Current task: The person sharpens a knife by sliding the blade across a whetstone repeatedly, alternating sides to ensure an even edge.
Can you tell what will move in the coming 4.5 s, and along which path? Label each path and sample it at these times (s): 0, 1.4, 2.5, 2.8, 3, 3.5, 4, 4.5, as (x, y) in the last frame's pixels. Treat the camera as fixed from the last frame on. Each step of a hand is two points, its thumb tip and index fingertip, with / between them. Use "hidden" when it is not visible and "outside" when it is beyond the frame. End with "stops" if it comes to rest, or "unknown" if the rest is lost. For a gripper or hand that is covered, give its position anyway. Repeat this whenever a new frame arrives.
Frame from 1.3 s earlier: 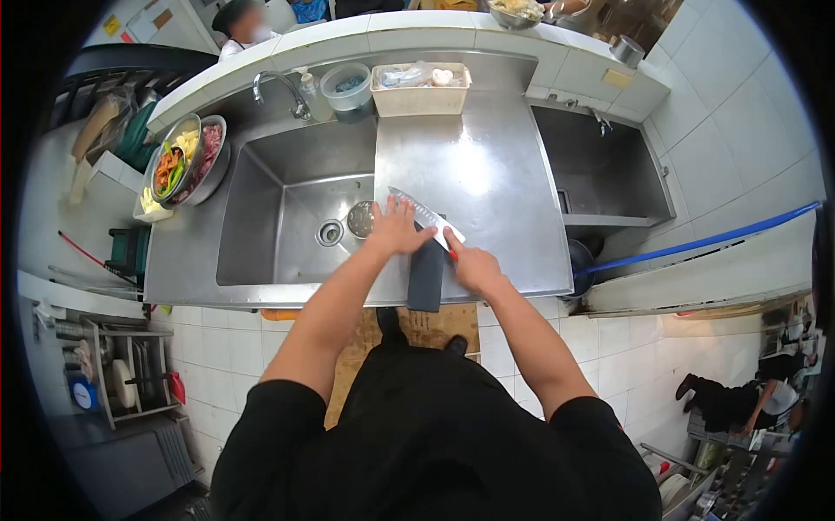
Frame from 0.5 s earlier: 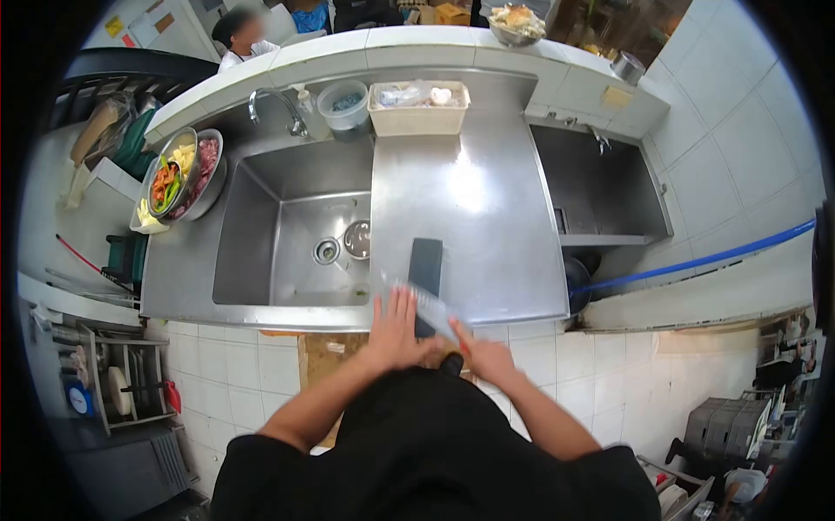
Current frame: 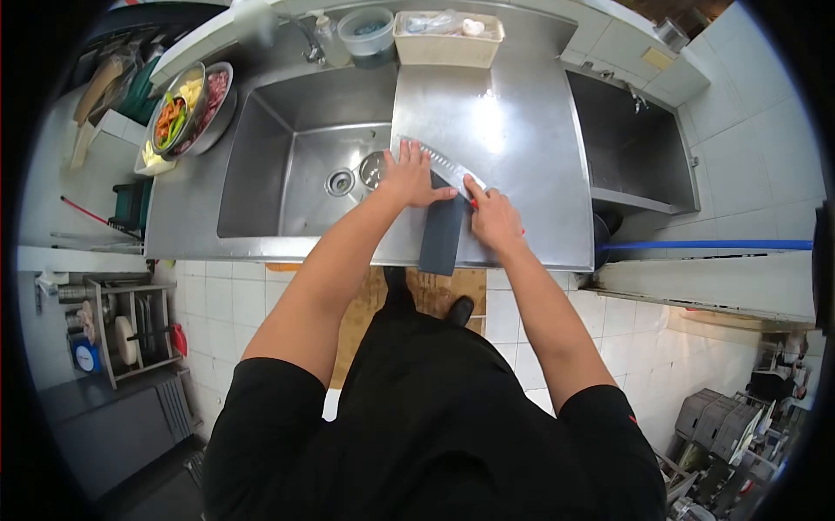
red-handled kitchen knife: (454, 175) (489, 267) (506, 251) (505, 277) (498, 221) (487, 199) (457, 181) (438, 179)
left hand: (454, 195)/(420, 148) (492, 301)/(465, 240) (508, 282)/(478, 226) (506, 319)/(477, 262) (505, 243)/(472, 195) (496, 218)/(461, 176) (469, 201)/(430, 162) (453, 197)/(409, 162)
right hand: (481, 212)/(468, 178) (518, 311)/(506, 271) (546, 287)/(523, 250) (550, 317)/(522, 282) (538, 260)/(516, 226) (520, 241)/(501, 204) (491, 223)/(472, 188) (477, 217)/(454, 185)

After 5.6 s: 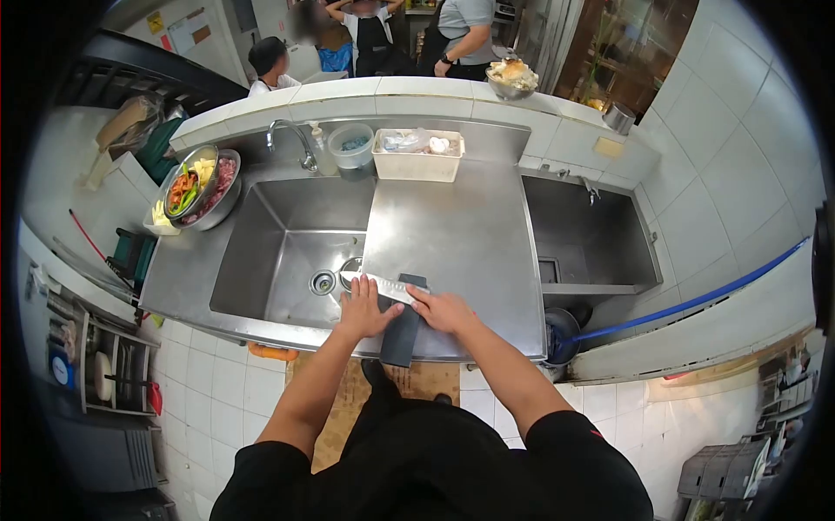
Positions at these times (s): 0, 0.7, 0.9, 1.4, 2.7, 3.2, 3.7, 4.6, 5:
red-handled kitchen knife: (394, 290) (396, 338) (398, 286) (408, 287) (443, 340) (453, 339) (457, 330) (448, 337) (441, 356)
left hand: (402, 308)/(367, 279) (408, 373)/(369, 330) (406, 306)/(373, 275) (417, 308)/(385, 274) unknown
right hand: (415, 306)/(409, 288) (421, 348)/(413, 326) (417, 305)/(412, 286) (427, 310)/(423, 291) (461, 361)/(460, 338) (469, 363)/(469, 337) (469, 353)/(471, 329) (461, 362)/(463, 335) (456, 388)/(458, 358)

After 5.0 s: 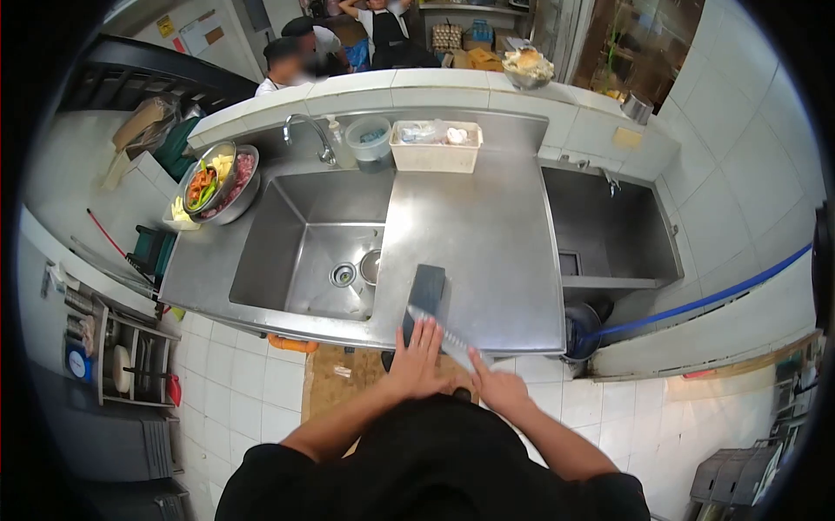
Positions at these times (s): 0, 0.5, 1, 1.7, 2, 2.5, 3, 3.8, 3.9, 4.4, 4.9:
red-handled kitchen knife: (458, 348) (446, 333) (435, 323) (420, 295) (416, 334) (415, 281) (408, 318) (423, 302) (420, 329) stops
left hand: (458, 378)/(435, 326) (450, 360)/(424, 311) (445, 350)/(415, 302) (430, 319)/(416, 283) (428, 368)/(411, 326) (428, 310)/(411, 273) (405, 353)/(400, 310) (426, 329)/(415, 292) (424, 365)/(416, 323) (425, 364)/(419, 321) (426, 351)/(420, 311)
right hand: (472, 380)/(475, 350) (461, 362)/(463, 334) (451, 351)/(453, 326) (440, 317)/(437, 295) (440, 353)/(433, 332) (436, 295)/(432, 278) (427, 338)/(426, 317) (439, 321)/(438, 301) (438, 345)/(438, 321) (439, 349)/(439, 324) (443, 342)/(444, 318)

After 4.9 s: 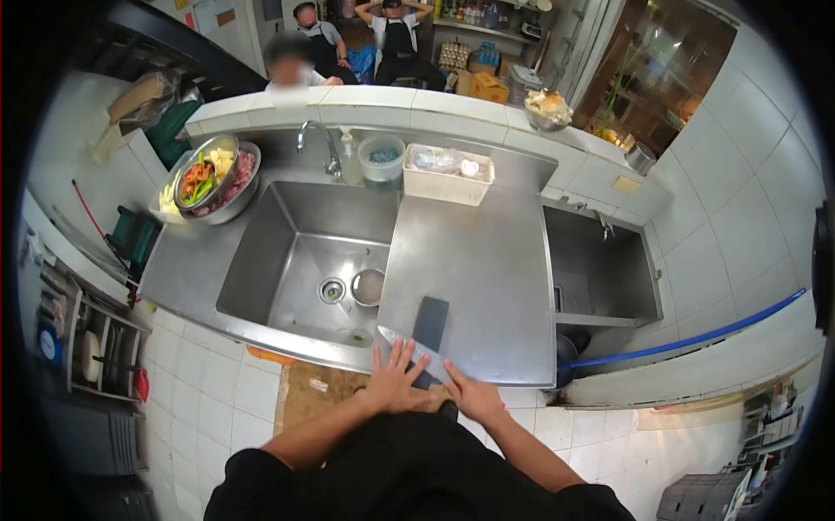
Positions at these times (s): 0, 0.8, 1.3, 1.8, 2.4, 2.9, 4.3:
red-handled kitchen knife: (428, 362) (446, 325) (452, 331) (457, 344) (465, 391) (472, 391) (438, 378)
left hand: (433, 385)/(427, 345) (451, 349)/(440, 310) unknown
right hand: (447, 375)/(449, 352) (456, 344)/(458, 322) (464, 349)/(466, 328) (468, 363)/(471, 340) (476, 411)/(481, 388) (483, 416)/(488, 392) (453, 396)/(456, 371)

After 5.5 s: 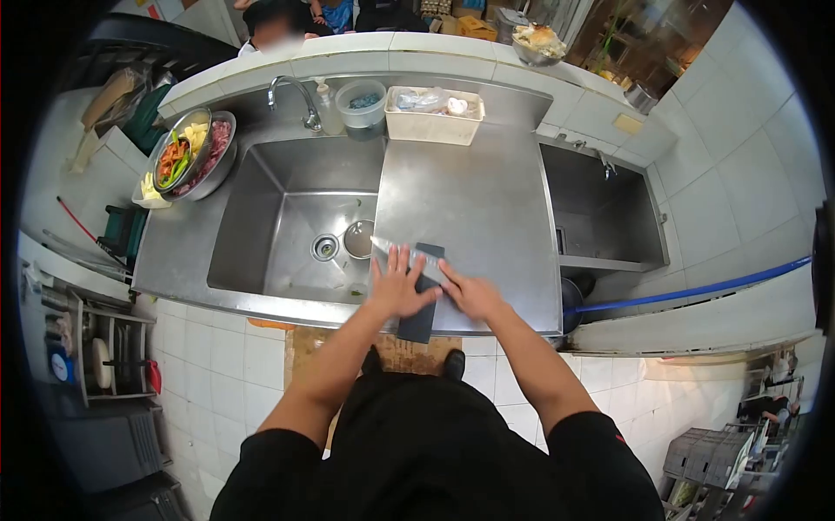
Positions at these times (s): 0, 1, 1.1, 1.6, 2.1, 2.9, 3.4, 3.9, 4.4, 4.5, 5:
red-handled kitchen knife: (427, 267) (428, 259) (426, 270) (428, 269) (430, 270) (434, 274) (439, 275) (450, 282) (458, 279) (461, 284) (467, 293)
right hand: (445, 286)/(442, 264) (446, 283)/(442, 259) (445, 289)/(442, 266) (445, 290)/(443, 266) (447, 292)/(444, 267) (450, 293)/(449, 267) (453, 297)/(455, 272) (460, 306)/(462, 280) (468, 302)/(470, 275) (470, 305)/(472, 277) (474, 316)/(479, 289)

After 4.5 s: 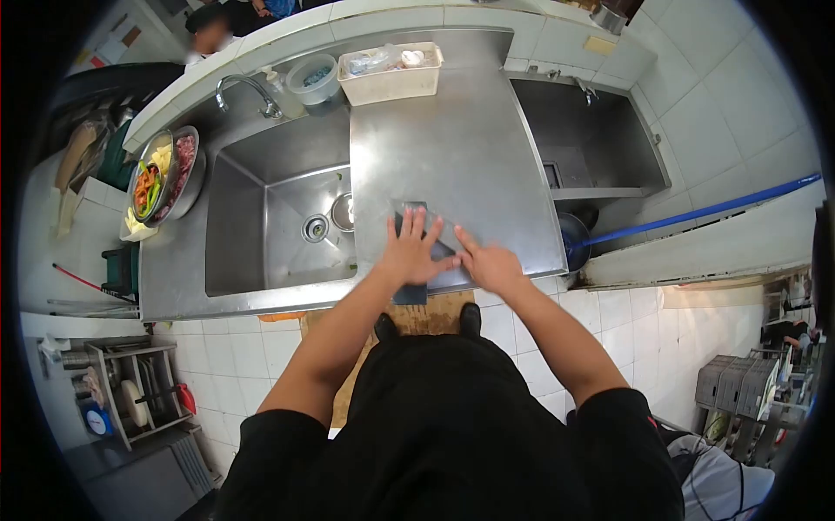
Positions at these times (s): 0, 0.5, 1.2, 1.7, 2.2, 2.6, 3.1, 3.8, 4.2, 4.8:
red-handled kitchen knife: (447, 236) (456, 244) (466, 272) (460, 258) (444, 244) (438, 275) (424, 268) (407, 217) (401, 220) (400, 225)
right hand: (461, 256)/(458, 227) (467, 267)/(468, 238) (484, 310)/(484, 279) (475, 291)/(476, 257) (458, 271)/(457, 239) (452, 302)/(448, 269) (446, 295)/(439, 265) (427, 235)/(421, 210) (422, 237)/(412, 212) (423, 243)/(413, 220)

